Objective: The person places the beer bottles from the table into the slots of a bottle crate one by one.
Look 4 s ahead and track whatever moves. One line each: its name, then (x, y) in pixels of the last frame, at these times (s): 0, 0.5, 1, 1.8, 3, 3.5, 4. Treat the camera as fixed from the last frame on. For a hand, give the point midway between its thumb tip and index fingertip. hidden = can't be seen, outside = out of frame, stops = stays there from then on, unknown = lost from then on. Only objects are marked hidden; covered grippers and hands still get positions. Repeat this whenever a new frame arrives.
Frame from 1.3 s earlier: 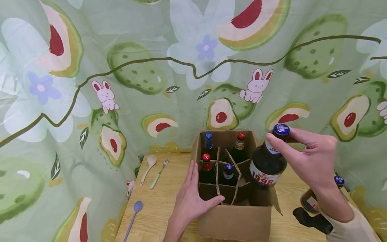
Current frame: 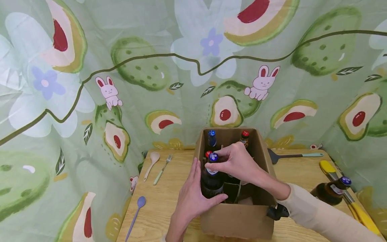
brown beer bottle with blue cap: (212, 179) (210, 186) (209, 191) (210, 193) stops
right hand: (208, 164) (213, 184) (212, 192) (212, 185) (288, 181) (340, 176) (336, 177)

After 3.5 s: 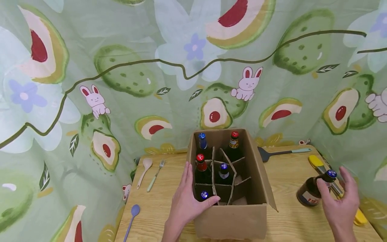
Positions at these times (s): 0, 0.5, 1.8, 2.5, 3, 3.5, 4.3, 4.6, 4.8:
brown beer bottle with blue cap: (314, 190) (314, 191) (310, 192) (301, 186) (274, 182) (231, 180) (231, 186) (235, 194) (238, 195)
right hand: (325, 170) (322, 171) (318, 173) (319, 164) (316, 144) (282, 130) (248, 161) (244, 178) (241, 184)

